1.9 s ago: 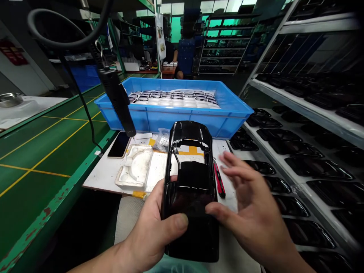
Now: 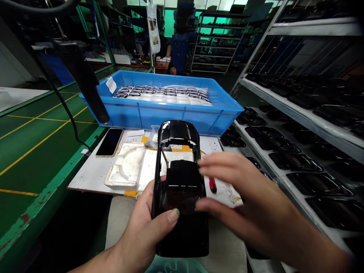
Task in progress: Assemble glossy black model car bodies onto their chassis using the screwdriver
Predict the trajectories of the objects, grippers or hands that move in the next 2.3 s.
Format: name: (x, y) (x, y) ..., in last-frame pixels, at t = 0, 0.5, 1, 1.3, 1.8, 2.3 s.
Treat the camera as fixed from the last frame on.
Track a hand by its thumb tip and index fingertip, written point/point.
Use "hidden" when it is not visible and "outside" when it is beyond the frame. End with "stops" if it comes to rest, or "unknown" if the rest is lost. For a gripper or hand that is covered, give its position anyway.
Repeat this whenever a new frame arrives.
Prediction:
glossy black model car body: (181, 188) (173, 169) (170, 166) stops
left hand: (178, 209)/(178, 181) (178, 184)/(160, 164) (181, 174)/(168, 164) (174, 168)/(169, 168) stops
right hand: (200, 203)/(197, 177) (181, 172)/(176, 161) (175, 169)/(170, 162) (179, 167)/(174, 163) (176, 168)/(170, 163) (182, 166)/(176, 163)

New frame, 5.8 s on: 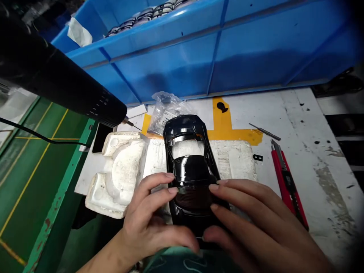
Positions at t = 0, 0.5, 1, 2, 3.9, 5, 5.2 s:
glossy black model car body: (192, 174) (192, 177) (188, 179) (185, 173) (192, 183) (187, 180) (190, 178)
left hand: (192, 236)/(174, 189) (176, 205)/(170, 174) (199, 247)/(164, 164) (193, 192)/(177, 153) unknown
right hand: (210, 223)/(208, 210) (222, 224)/(212, 229) (217, 220)/(198, 213) (189, 186)/(187, 165) (228, 224)/(228, 230) (217, 204)/(220, 198) (203, 182)/(195, 155)

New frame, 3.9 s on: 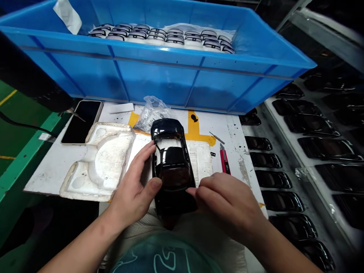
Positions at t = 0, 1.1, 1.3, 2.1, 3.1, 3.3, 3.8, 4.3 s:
glossy black model car body: (173, 167) (171, 164) (172, 164) (171, 163) (168, 159) (170, 163) (170, 162) (173, 166)
right hand: (196, 191)/(196, 193) (190, 180)/(192, 175) (181, 166)/(177, 147) (182, 167)/(172, 155) (171, 167)/(168, 161) (179, 168)/(167, 156) (187, 169)/(173, 156) (214, 179)/(213, 178)

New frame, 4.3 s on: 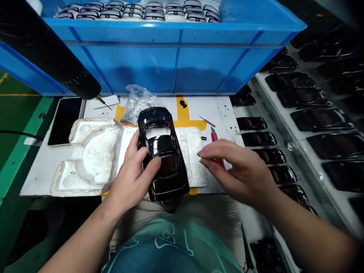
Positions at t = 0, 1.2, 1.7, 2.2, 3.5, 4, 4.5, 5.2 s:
glossy black model car body: (163, 154) (168, 154) (168, 151) (157, 152) (156, 150) (155, 152) (152, 151) (155, 150)
left hand: (161, 159)/(158, 154) (168, 151)/(155, 119) (171, 195)/(149, 140) (164, 180)/(147, 146) (168, 181)/(149, 152) (163, 177)/(148, 151) (160, 175)/(149, 152) (163, 177)/(149, 152)

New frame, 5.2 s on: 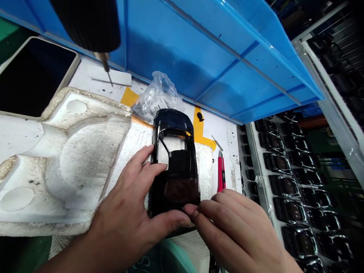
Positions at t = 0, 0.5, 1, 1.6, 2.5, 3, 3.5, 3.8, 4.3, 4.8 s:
glossy black model car body: (175, 168) (176, 169) (176, 168) (179, 175) hidden hidden hidden hidden hidden hidden
left hand: (183, 209)/(164, 168) (185, 209)/(165, 167) (189, 219)/(164, 166) (172, 188)/(168, 169) unknown
right hand: (205, 218)/(194, 222) (229, 234)/(201, 220) (229, 229)/(205, 220) (210, 185)/(208, 175) unknown

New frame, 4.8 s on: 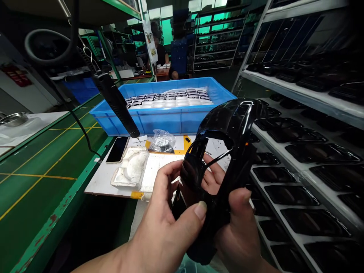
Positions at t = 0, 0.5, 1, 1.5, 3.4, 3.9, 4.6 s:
glossy black model car body: (219, 178) (225, 191) (240, 177) (194, 159) (159, 146) (162, 143) (160, 141)
left hand: (205, 201)/(188, 163) (192, 230)/(175, 176) (204, 222)/(207, 208) (190, 208)/(188, 187) unknown
right hand: (247, 183)/(200, 156) (265, 173)/(199, 159) (287, 189)/(214, 154) (202, 207)/(230, 175) (163, 225)/(196, 145) (157, 202)/(188, 145) (152, 200)/(188, 145)

